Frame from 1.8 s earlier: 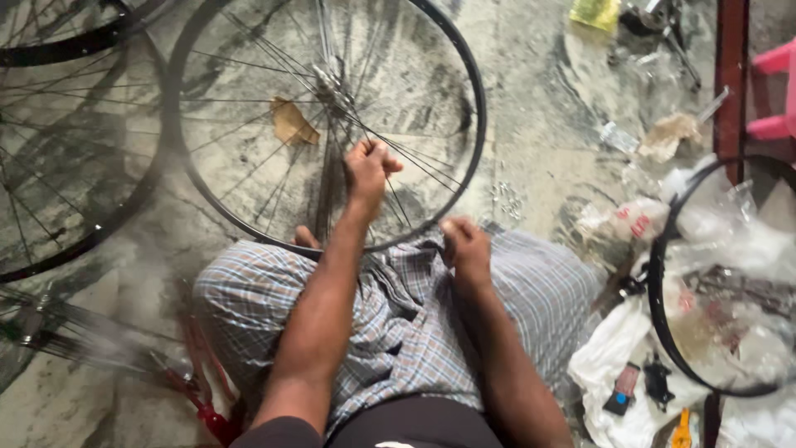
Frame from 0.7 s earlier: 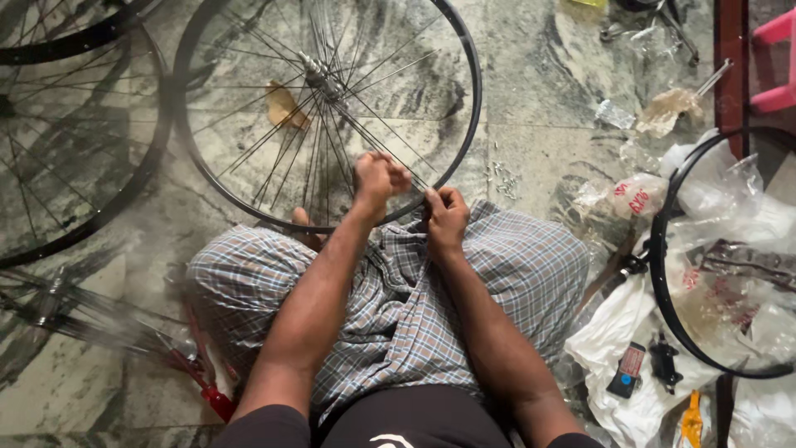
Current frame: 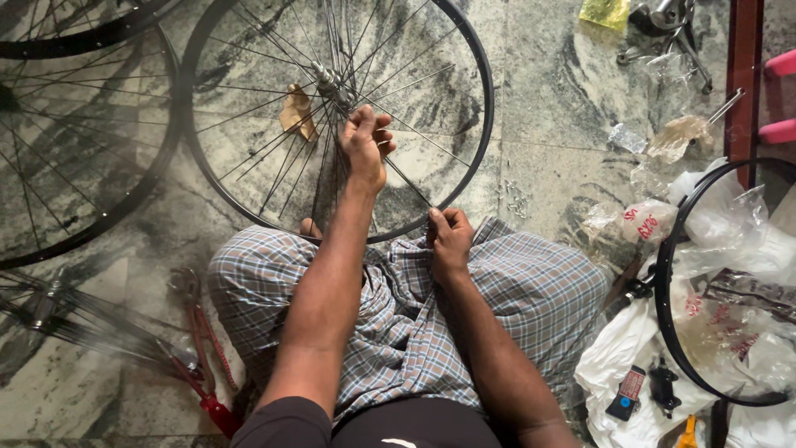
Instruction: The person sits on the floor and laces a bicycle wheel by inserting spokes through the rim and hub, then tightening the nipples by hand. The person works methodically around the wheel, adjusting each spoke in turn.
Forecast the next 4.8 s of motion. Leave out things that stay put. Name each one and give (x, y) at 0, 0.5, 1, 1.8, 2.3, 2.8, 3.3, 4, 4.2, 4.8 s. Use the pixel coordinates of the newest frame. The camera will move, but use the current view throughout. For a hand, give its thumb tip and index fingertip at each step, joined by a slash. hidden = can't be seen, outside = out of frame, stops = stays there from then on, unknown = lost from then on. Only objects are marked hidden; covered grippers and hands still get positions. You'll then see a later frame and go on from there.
partly laced black bicycle wheel with silver hub: (336, 91) (336, 91) (352, 95) (359, 106) (353, 98) stops
left hand: (366, 107)/(370, 110) (376, 113)/(377, 120) (429, 205)/(425, 206) (434, 200)/(426, 202) (442, 193)/(433, 196) (448, 194)/(438, 195) stops
right hand: (434, 210)/(437, 221) (436, 209)/(436, 217) (455, 212)/(454, 210) (477, 211)/(475, 212) (457, 223)/(457, 215) (454, 223)/(458, 218) (459, 221)/(461, 216) (453, 220)/(464, 208) (453, 213)/(467, 202) (457, 213)/(469, 200)

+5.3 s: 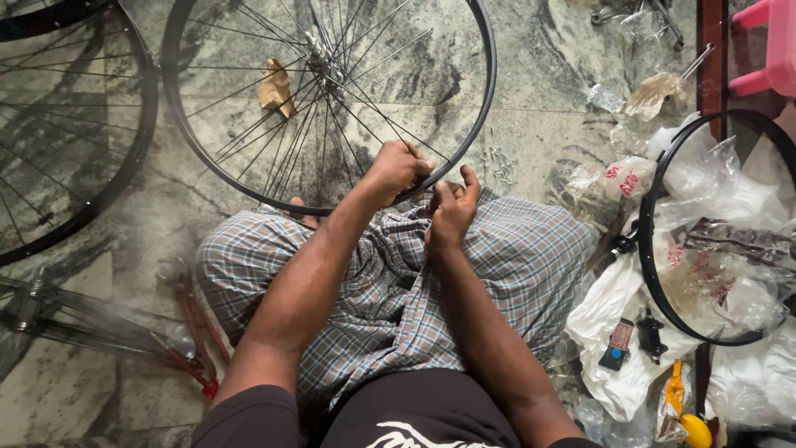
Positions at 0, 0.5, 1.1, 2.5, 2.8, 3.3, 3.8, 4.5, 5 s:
left hand: (431, 162)/(423, 165) (433, 162)/(425, 166) (404, 161)/(406, 163) (429, 174)/(422, 175) (431, 170)/(421, 168) (428, 170)/(417, 167) (423, 181)/(409, 180) (430, 176)/(416, 189) (439, 181)/(432, 189)
right hand: (441, 184)/(464, 166) (441, 182)/(455, 165) (471, 180)/(473, 174) (483, 163)/(484, 159) (445, 199)/(447, 192) (435, 196)/(440, 194) (436, 197)/(441, 191) (436, 203)/(437, 197) (437, 196)/(440, 192)

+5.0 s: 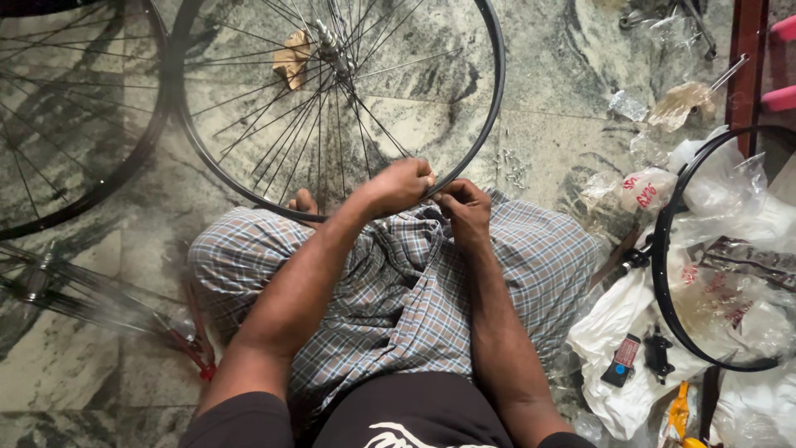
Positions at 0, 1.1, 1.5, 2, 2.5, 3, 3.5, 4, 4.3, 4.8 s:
partly laced black bicycle wheel with silver hub: (337, 62) (344, 64) (346, 63) (344, 63) (343, 64) (340, 63) (343, 66) (370, 60) (359, 69) (364, 78)
left hand: (441, 181)/(434, 189) (447, 173)/(442, 185) (441, 170)/(434, 180) (440, 160)/(431, 175) (435, 177)/(427, 187) (436, 174)/(422, 189) (406, 204)/(400, 211) (411, 173)/(398, 165) (412, 141)/(400, 136) (401, 117)/(401, 126)
right hand: (439, 196)/(442, 192) (442, 195)/(446, 187) (443, 191)/(447, 185) (442, 192)/(445, 188) (441, 191)/(445, 187) (445, 196)/(443, 193) (475, 187)/(472, 185) (455, 185)/(456, 182) (446, 147)/(448, 140) (430, 75)/(427, 80)

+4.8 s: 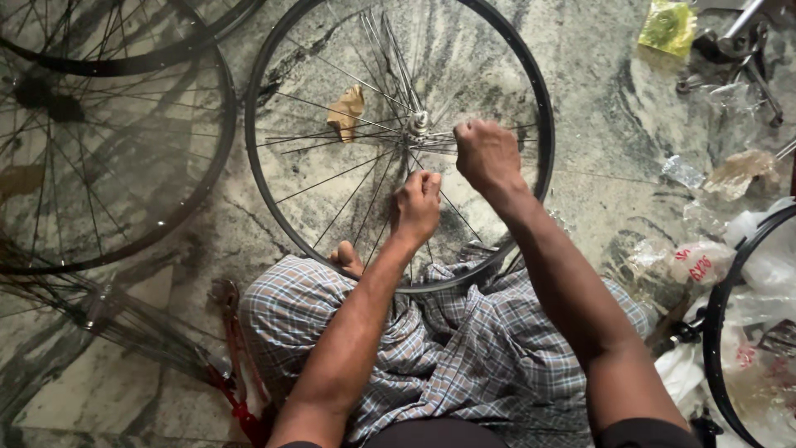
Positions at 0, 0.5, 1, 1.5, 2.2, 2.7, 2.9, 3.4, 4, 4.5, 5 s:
partly laced black bicycle wheel with silver hub: (402, 134) (410, 137) (414, 136) (411, 135) (405, 133) (400, 135) (398, 137) (393, 120) stops
left hand: (436, 175)/(435, 183) (436, 175)/(438, 184) (443, 187)/(435, 188) (440, 188)/(434, 187) (437, 185)/(431, 187) (446, 182)/(433, 187) (439, 193)/(438, 192) (445, 257)/(433, 260) (467, 231)/(456, 230) (479, 223)/(470, 229) (484, 223)/(475, 227)
right hand: (469, 135)/(466, 138) (453, 193)/(456, 197) (447, 130)/(441, 151) (457, 125)/(455, 134) (467, 134)/(462, 135) (438, 253)/(448, 224) (432, 283)/(433, 233) (522, 239)/(523, 229) (529, 236)/(531, 231) (483, 259)/(485, 258) (480, 260)/(484, 259)

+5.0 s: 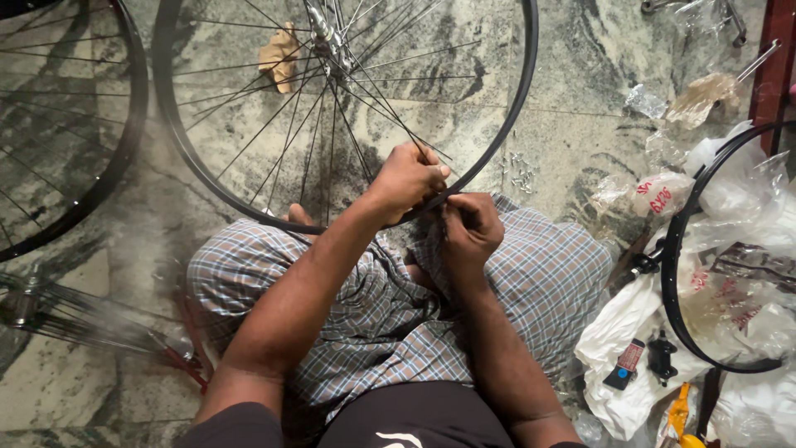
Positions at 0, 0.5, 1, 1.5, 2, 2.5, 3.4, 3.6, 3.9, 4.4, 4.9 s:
left hand: (450, 167)/(442, 173) (451, 168)/(438, 169) (452, 166)/(436, 166) (437, 152)/(434, 159) (445, 165)/(426, 176) (451, 175)/(436, 186) (449, 175)/(434, 190) (452, 171)/(435, 183) (423, 143)/(420, 153) (442, 181)/(427, 191) (408, 166)/(404, 174)
right hand: (448, 204)/(451, 203) (452, 198)/(457, 200) (453, 195)/(459, 196) (457, 195)/(464, 192) (451, 196)/(460, 193) (451, 194)/(460, 194) (453, 193)/(461, 190) (452, 193)/(461, 192) (450, 194)/(458, 194) (454, 190)/(459, 189) (463, 173)/(467, 174)

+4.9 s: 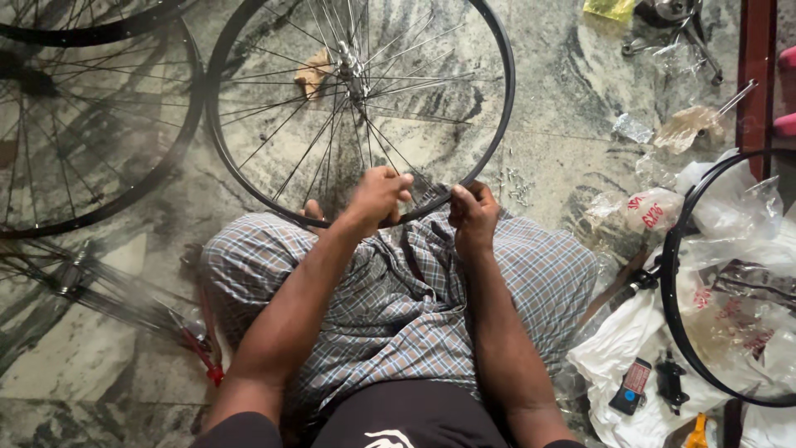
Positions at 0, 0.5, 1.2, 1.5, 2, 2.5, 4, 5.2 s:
left hand: (409, 180)/(406, 188) (422, 186)/(417, 193) (428, 185)/(415, 180) (426, 177)/(418, 181) (430, 179)/(420, 183) (429, 181)/(418, 184) (440, 190)/(429, 201) (437, 188)/(421, 204)
right hand: (458, 185)/(462, 187) (491, 195)/(486, 188) (469, 205)/(467, 204) (448, 209)/(449, 204) (430, 212)/(434, 212) (437, 211)/(445, 205) stops

